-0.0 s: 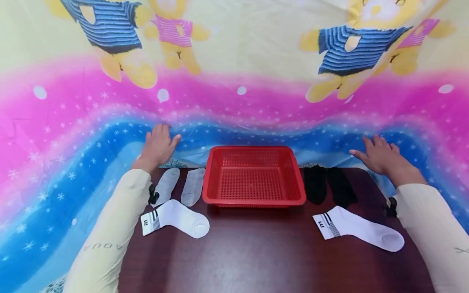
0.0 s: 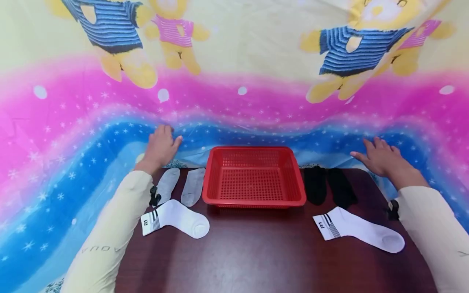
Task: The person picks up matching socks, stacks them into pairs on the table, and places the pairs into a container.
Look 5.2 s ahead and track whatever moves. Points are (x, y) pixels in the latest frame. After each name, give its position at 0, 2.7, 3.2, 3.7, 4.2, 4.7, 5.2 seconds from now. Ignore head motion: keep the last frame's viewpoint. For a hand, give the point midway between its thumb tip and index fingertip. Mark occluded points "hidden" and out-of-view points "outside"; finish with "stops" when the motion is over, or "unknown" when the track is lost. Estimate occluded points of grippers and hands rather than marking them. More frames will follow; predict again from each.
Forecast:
white sock with black stripes: (359, 227) (358, 232) (343, 234) (306, 233) (270, 229) (260, 232) (260, 233)
left hand: (179, 134) (328, 230) (311, 233) (272, 235) (238, 231) (228, 232) (226, 236)

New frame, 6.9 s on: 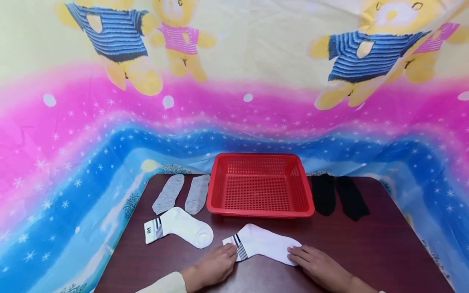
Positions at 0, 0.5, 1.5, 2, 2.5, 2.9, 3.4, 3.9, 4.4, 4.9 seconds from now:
left hand: (237, 262) (239, 251) (236, 230) (239, 232) (237, 237) (234, 237) (235, 237) (231, 237) (229, 235) (209, 232)
right hand: (296, 264) (299, 252) (303, 238) (303, 237) (297, 237) (297, 234) (297, 236) (298, 237) (298, 235) (267, 242)

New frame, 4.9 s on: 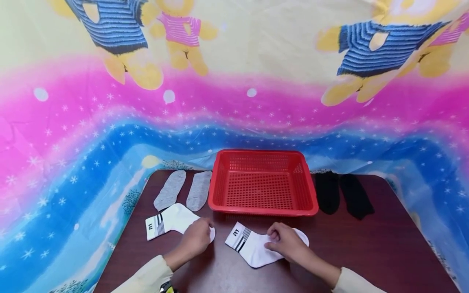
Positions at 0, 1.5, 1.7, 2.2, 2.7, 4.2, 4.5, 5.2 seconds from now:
white sock with black stripes: (180, 218) (181, 219) (181, 220) (180, 220) (189, 226) (266, 263) (266, 266) (267, 268)
left hand: (211, 231) (154, 224) (154, 224) (153, 224) (164, 231) (237, 265) (236, 271) (238, 265)
right hand: (270, 242) (206, 231) (206, 231) (201, 230) (214, 239) (301, 279) (303, 283) (302, 277)

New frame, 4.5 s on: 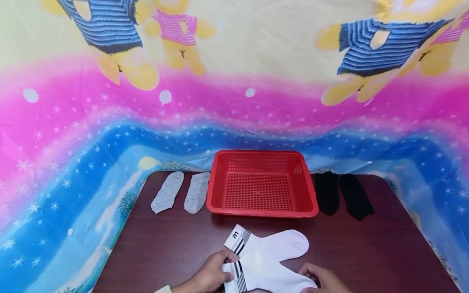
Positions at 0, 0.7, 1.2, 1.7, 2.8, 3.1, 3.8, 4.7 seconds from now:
white sock with black stripes: (266, 269) (267, 271) (267, 273) (267, 273) (270, 253) (269, 257) (270, 257) (269, 248)
left hand: (236, 275) (237, 268) (242, 274) (244, 291) (236, 238) (234, 235) (236, 238) (241, 227)
right hand: (304, 287) (302, 280) (300, 290) outside (314, 249) (313, 245) (311, 246) (304, 233)

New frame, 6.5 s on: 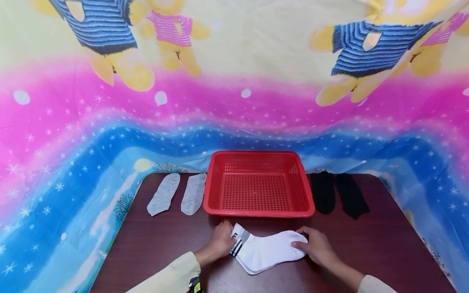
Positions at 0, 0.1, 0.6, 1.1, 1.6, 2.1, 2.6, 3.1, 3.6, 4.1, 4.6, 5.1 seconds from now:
white sock with black stripes: (265, 268) (265, 268) (265, 270) (268, 275) (268, 257) (269, 225) (262, 203) (260, 197) (259, 198) (257, 204) stops
white sock with black stripes: (267, 250) (267, 250) (267, 253) (269, 256) (270, 237) (270, 208) (263, 188) (260, 184) (259, 187) (257, 193) stops
left hand: (236, 239) (236, 239) (237, 238) (236, 242) (237, 220) (235, 191) (231, 174) (234, 174) (234, 180) (233, 186) (236, 195) (235, 198)
right hand: (296, 240) (296, 241) (298, 242) (303, 243) (309, 220) (309, 193) (300, 176) (287, 174) (283, 177) (285, 186) (284, 186) (289, 182)

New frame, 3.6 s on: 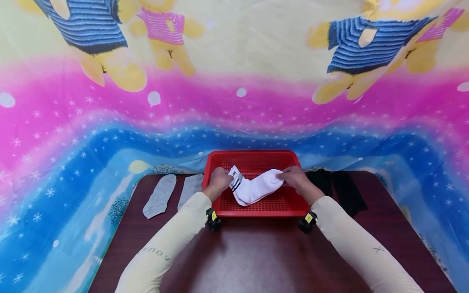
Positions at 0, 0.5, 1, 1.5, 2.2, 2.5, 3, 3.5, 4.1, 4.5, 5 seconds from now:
black ankle sock: (321, 181) (321, 181) (321, 181) (321, 181) (321, 181) (318, 185) (318, 184) (320, 201) (318, 226) (314, 237) (303, 244)
left hand: (231, 180) (230, 187) (233, 195) (232, 198) (219, 217) (219, 214) (219, 215) (219, 215) (220, 215) (227, 215) (278, 244)
right hand: (280, 177) (283, 185) (282, 185) (287, 181) (325, 204) (322, 210) (322, 211) (318, 227) (304, 249) (292, 253) (321, 235)

